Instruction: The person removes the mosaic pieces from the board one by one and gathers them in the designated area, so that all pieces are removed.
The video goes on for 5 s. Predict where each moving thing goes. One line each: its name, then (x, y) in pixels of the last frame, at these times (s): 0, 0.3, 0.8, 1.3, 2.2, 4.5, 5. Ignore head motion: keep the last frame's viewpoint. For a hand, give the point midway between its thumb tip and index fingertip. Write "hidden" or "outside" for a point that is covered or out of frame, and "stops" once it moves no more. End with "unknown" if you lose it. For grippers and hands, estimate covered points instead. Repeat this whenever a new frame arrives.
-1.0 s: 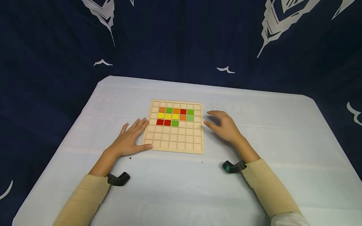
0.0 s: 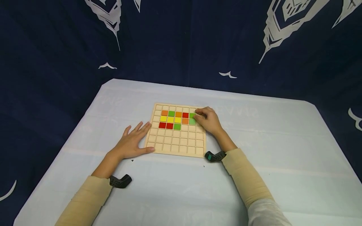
green square mosaic tile: (192, 116) (192, 116) (192, 116) (192, 116) (199, 114) (209, 117) (208, 117)
right hand: (199, 113) (198, 115) (198, 115) (199, 114) (206, 112) (216, 116) (216, 116)

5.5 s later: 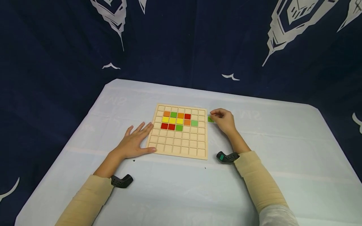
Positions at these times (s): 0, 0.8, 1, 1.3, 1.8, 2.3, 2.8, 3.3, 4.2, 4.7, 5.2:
red square mosaic tile: (188, 116) (188, 116) (188, 116) (188, 116) (188, 116) (187, 116) (188, 116) (188, 116) (191, 116) (196, 118) (202, 119)
right hand: (215, 115) (201, 112) (198, 112) (195, 114) (194, 115) (193, 116) (193, 116) (194, 114) (198, 114) (203, 116) (209, 117)

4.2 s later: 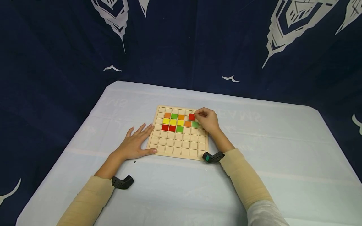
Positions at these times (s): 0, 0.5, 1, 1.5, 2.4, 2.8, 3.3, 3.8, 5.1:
red square mosaic tile: (192, 117) (197, 119) (203, 121) (208, 121) (220, 122) stops
right hand: (199, 115) (203, 117) (210, 118) (216, 119) (227, 120) (227, 119) (224, 119) (224, 118) (200, 115)

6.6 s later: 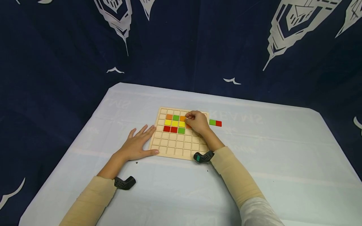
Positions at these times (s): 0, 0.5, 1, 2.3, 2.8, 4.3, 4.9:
orange square mosaic tile: (183, 119) (182, 118) (182, 118) (194, 120) (201, 122) (223, 126) (228, 125)
right hand: (189, 118) (189, 118) (189, 117) (201, 119) (208, 121) (231, 125) (236, 124)

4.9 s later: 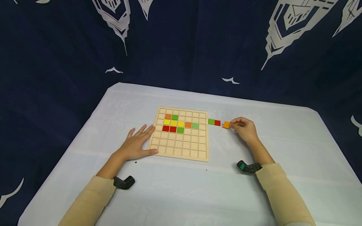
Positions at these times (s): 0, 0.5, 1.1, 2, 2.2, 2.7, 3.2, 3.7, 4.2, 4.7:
right hand: (235, 124) (233, 122) (232, 122) (215, 117) (210, 117) (199, 116) (191, 115) (183, 115) (181, 117) (181, 117)

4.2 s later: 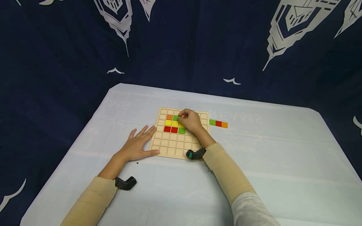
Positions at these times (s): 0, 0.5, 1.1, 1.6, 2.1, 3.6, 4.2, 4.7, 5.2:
green square mosaic tile: (176, 118) (176, 118) (176, 117) (182, 118) (192, 120) (219, 125) (233, 125) stops
right hand: (182, 117) (182, 118) (183, 116) (189, 116) (199, 119) (227, 124) (241, 124) stops

